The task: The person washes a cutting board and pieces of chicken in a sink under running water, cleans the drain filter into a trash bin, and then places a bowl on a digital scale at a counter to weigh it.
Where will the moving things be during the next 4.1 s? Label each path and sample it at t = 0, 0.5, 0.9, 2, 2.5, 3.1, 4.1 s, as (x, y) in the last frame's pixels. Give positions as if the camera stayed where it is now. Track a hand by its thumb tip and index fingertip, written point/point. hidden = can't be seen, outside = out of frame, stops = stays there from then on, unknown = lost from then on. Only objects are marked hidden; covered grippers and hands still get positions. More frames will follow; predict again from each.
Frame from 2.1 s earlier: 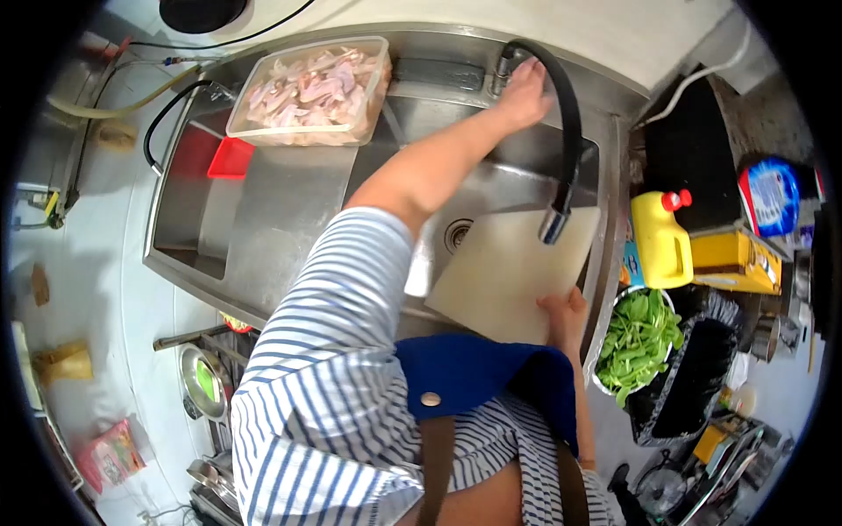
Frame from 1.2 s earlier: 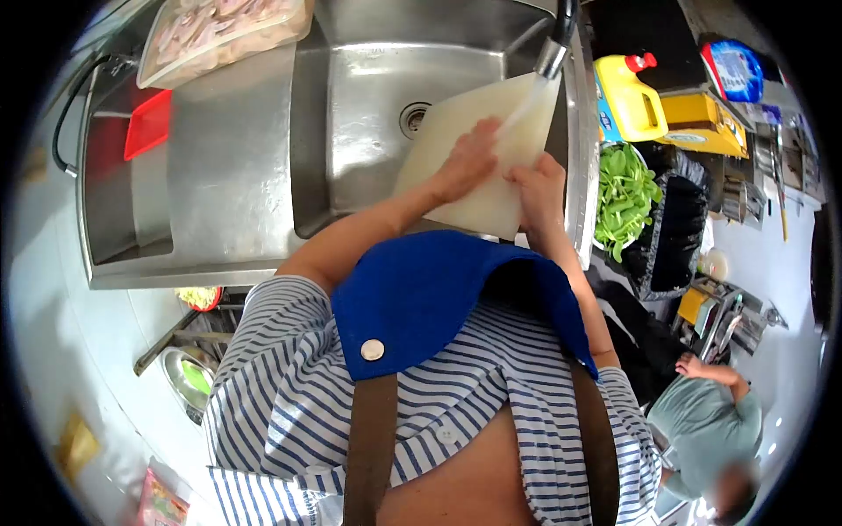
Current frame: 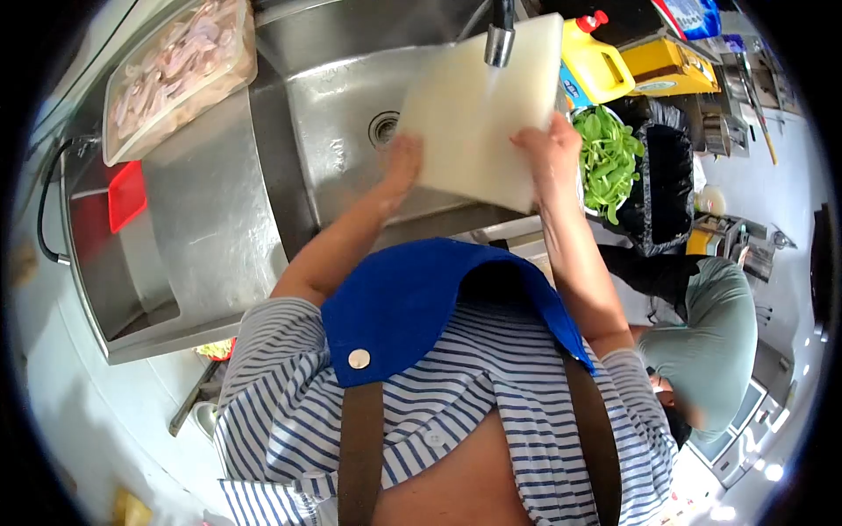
white cutting board: (480, 116) (482, 124) (448, 163) (474, 92) (437, 137) (539, 22) outside
black flexible faucet spout: (503, 16) (503, 16) (503, 16) (503, 16) outside outside outside
left hand: (426, 141)/(428, 126) (408, 125)/(411, 123) (476, 77)/(483, 74) (475, 101)/(487, 87) (487, 79)/(516, 42) (457, 23)/(472, 13) (494, 77)/(502, 46)
right hand: (519, 134)/(517, 120) (544, 149)/(542, 132) (493, 162)/(486, 149) (484, 117)/(523, 103) (497, 150)/(497, 136) (592, 10)/(597, 12) unknown

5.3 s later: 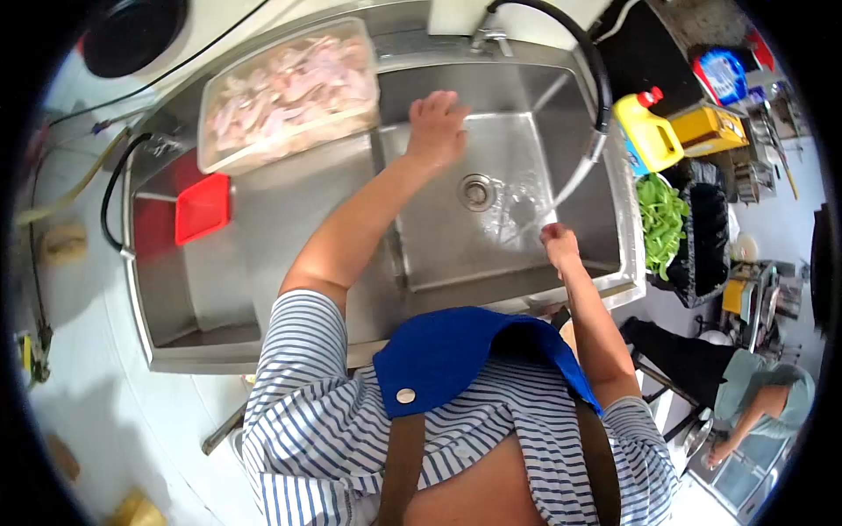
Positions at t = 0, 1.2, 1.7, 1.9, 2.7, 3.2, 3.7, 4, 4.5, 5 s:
clear plastic tub: (289, 96) (314, 130) (390, 189) (421, 194) (416, 104) (522, 163) (615, 218) (524, 191) (490, 183) (479, 148)
pile of raw chicken pieces: (289, 92) (327, 129) (411, 184) (446, 181) (507, 179) stops
left hand: (460, 132)/(468, 109) (226, 144)/(227, 132) (279, 158)/(292, 122) (329, 135)/(344, 103) (546, 21)/(544, 13) (455, 127)/(459, 99) (524, 228)/(531, 213) (449, 137)/(452, 115) (496, 71)/(488, 73) (584, 77)/(567, 59)
right hand: (540, 232)/(540, 233) (406, 147)/(404, 150) (491, 249)/(485, 249) (519, 260)/(513, 262) (419, 250)/(422, 263) (606, 233)/(607, 238) (713, 254)/(718, 261) (631, 237)/(628, 242) (576, 257)/(573, 259) (515, 246)/(518, 252)

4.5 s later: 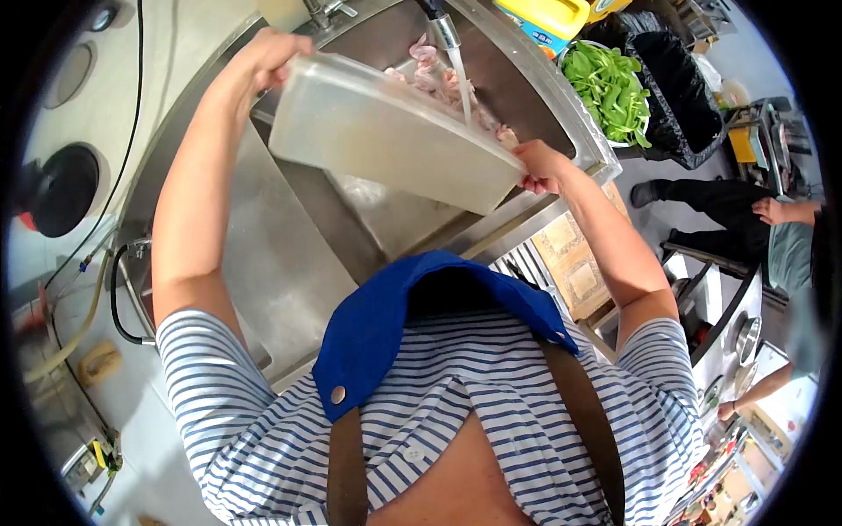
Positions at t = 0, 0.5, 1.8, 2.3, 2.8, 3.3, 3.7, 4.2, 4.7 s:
white cutting board: (284, 12) (284, 12) (284, 12) (284, 12) (284, 12) (284, 12) (284, 12) outside outside
clear plastic tub: (392, 135) (366, 111) (195, 190) (305, 248) (224, 166) (210, 165) (196, 161) stops
left hand: (306, 48)/(299, 55) outside (122, 289)/(111, 278) (202, 278)/(187, 266) (145, 248)/(147, 247) (170, 250)/(168, 252) (309, 84)/(287, 70) (293, 69)/(267, 63) (302, 71)/(279, 59)
right hand: (510, 163)/(507, 166) (436, 182)/(442, 187) (310, 197)/(305, 171) (324, 160)/(334, 117) (406, 131)/(404, 128) (476, 164)/(472, 163) outside outside outside

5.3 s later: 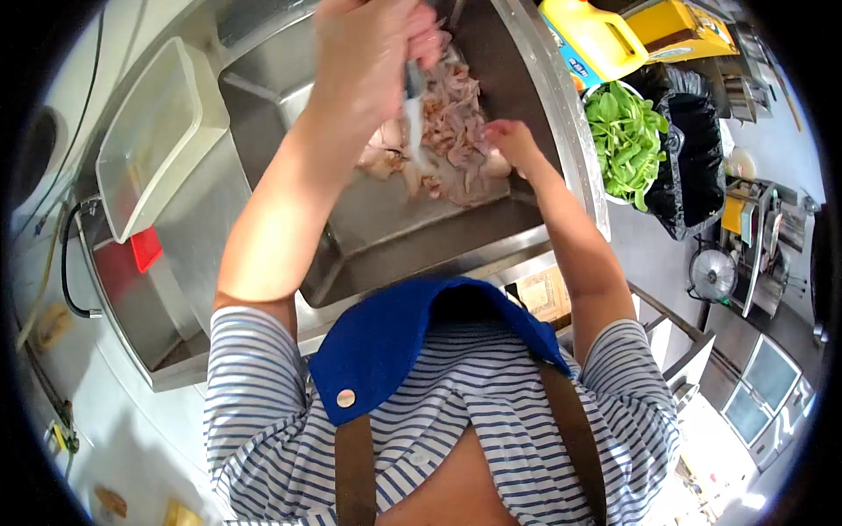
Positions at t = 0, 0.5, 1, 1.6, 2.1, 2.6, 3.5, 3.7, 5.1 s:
black flexible faucet spout: (409, 63) (272, 6) (199, 82) stops
pile of raw chicken pieces: (441, 131) (441, 131) (423, 139) (420, 178) (426, 171) (425, 189) (412, 185) (413, 186) (385, 166)
left hand: outside/(445, 4) outside (393, 148)/(376, 123) (376, 179)/(364, 158) (395, 189)/(387, 174) (379, 183)/(376, 176) (379, 169)/(385, 173) (349, 138)/(360, 138) (351, 143)/(352, 142)
right hand: (484, 136)/(482, 133) (433, 53)/(432, 39) (412, 144)/(411, 131) (380, 96)/(378, 81) (427, 43)/(429, 37) (389, 177)/(395, 163) (395, 172)/(403, 177) (386, 131)/(387, 138) (394, 144)/(391, 151)

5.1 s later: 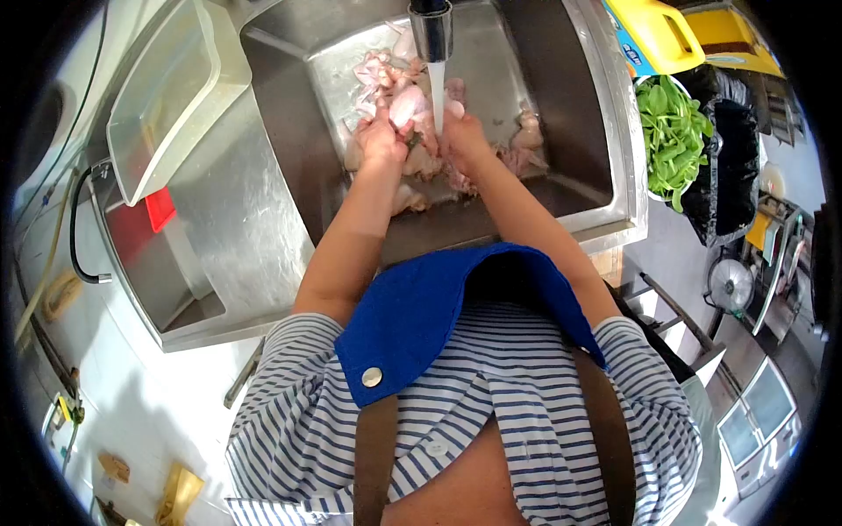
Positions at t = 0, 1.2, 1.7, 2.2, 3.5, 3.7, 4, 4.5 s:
pile of raw chicken pieces: (421, 131) (428, 135) (419, 125) (430, 122) (403, 103) stops
left hand: (385, 104)/(386, 104) (413, 134)/(419, 132) (435, 135)/(445, 127) (414, 115)/(413, 112) (428, 133)/(429, 132) (401, 122)/(427, 126) (369, 139)/(405, 128) (378, 140)/(386, 132)
right hand: (433, 108)/(428, 116) (457, 130)/(461, 130) (448, 120)/(446, 119) (478, 111)/(486, 109) (435, 192)/(440, 165) (427, 178)/(440, 147) (425, 194)/(419, 175) (410, 209)/(407, 171)

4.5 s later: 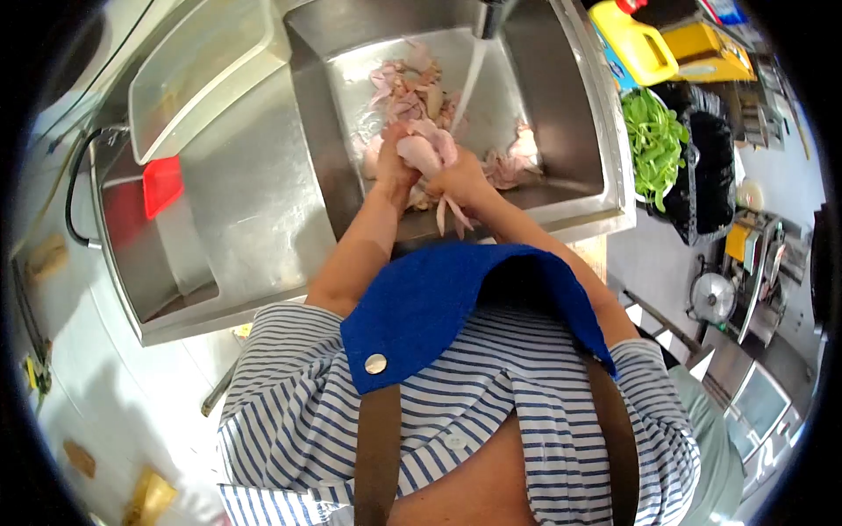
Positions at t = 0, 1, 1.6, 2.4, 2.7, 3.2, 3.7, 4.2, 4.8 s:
pile of raw chicken pieces: (418, 103) (418, 103) (429, 133) (441, 144) (437, 165) stops
handful of raw chicken wings: (429, 155) (342, 42) (221, 45) stops
handful of raw chicken wings: hidden hidden hidden (435, 124) (421, 112) (452, 127) (457, 113) (431, 127) (400, 110)
left hand: (403, 123)/(409, 120) (340, 119)/(357, 117) (400, 131)/(398, 129) (443, 117)/(442, 113) (437, 130)/(428, 122) (437, 106)/(446, 112) (479, 117)/(467, 96) (448, 123)/(441, 116) (398, 103)/(393, 100)
right hand: (429, 184)/(427, 153) (286, 79)/(278, 52) (504, 140)/(502, 145) (441, 119)/(442, 133) (424, 120)/(423, 120) (456, 132)/(452, 134) (449, 134)/(449, 112) (438, 141)/(428, 131) (399, 128)/(396, 116)

